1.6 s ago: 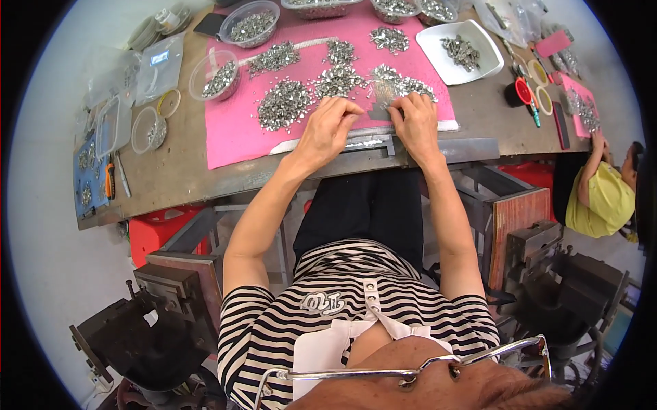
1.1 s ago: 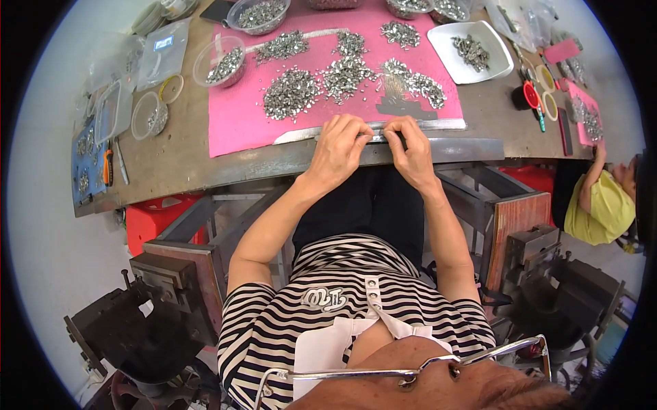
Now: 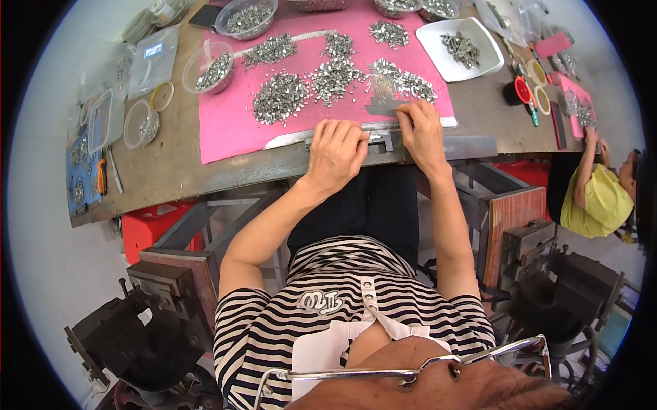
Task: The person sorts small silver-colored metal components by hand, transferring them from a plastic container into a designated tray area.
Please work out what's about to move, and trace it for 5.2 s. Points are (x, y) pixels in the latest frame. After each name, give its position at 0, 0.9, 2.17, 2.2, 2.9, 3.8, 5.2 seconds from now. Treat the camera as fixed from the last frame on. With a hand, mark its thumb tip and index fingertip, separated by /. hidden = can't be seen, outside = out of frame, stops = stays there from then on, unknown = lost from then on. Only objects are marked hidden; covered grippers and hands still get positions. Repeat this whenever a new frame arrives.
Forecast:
small silver metal component: hidden hidden (336, 98) (335, 98) (338, 118) (337, 132) hidden
left hand: (364, 142)/(363, 135) (361, 146)/(360, 126) (325, 103)/(325, 97) (326, 104)/(325, 98) (331, 108)/(327, 101) (324, 111)/(319, 107) (326, 142)/(323, 138)
right hand: (401, 114)/(401, 110) (385, 121)/(387, 118) (341, 99)/(341, 95) (341, 99)/(341, 95) (344, 118)/(343, 116) (342, 133)/(343, 127) (336, 110)/(337, 106)

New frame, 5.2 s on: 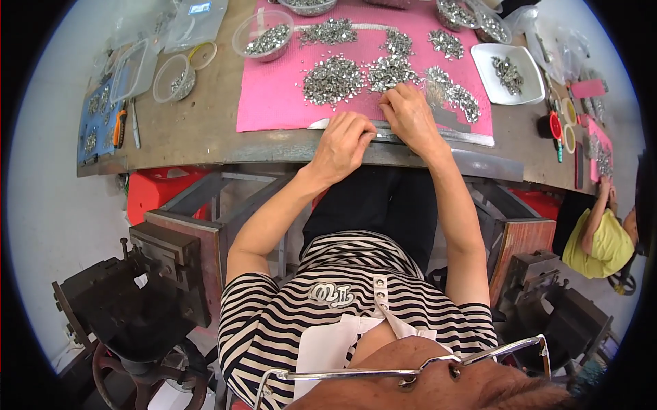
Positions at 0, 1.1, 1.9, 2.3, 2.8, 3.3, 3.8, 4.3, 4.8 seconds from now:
small silver metal component: hidden hidden hidden (390, 81) (392, 91) (408, 115) (392, 134) hidden hidden
left hand: (370, 135)/(369, 130) (372, 94)/(368, 88) (374, 100)/(373, 96) (375, 111)/(375, 109) (380, 132)/(380, 129) (383, 137)/(383, 133) (381, 139)/(382, 132) (377, 101)/(377, 97) (381, 100)/(376, 95)
right hand: (384, 105)/(386, 102) (387, 136)/(390, 134) (394, 87)/(399, 86) (391, 85)/(395, 82) (395, 94)/(399, 92) (409, 118)/(413, 116) (396, 135)/(399, 131) (391, 138)/(393, 133) (395, 87)/(394, 82)

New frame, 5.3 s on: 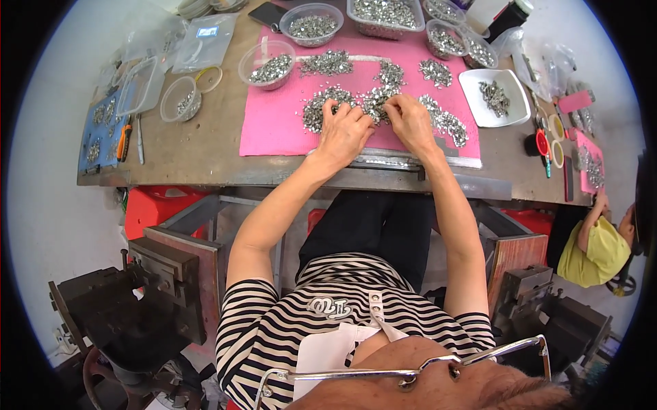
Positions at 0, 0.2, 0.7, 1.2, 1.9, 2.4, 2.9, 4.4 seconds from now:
small silver metal component: hidden (379, 110) (393, 135) (398, 136) (396, 138) (398, 154) (393, 163) hidden
left hand: (371, 130)/(371, 126) (372, 129)/(371, 125) (383, 156)/(382, 153) (383, 161)/(383, 158) (377, 137)/(377, 129) (373, 120)/(371, 116) (373, 132)/(373, 128) (384, 170)/(389, 157)
right hand: (384, 108)/(387, 107) (381, 109)/(384, 106) (395, 133)/(398, 132) (401, 138)/(402, 134) (400, 139)/(401, 137) (403, 156)/(405, 153) (398, 164)/(400, 160) (405, 160)/(406, 155)

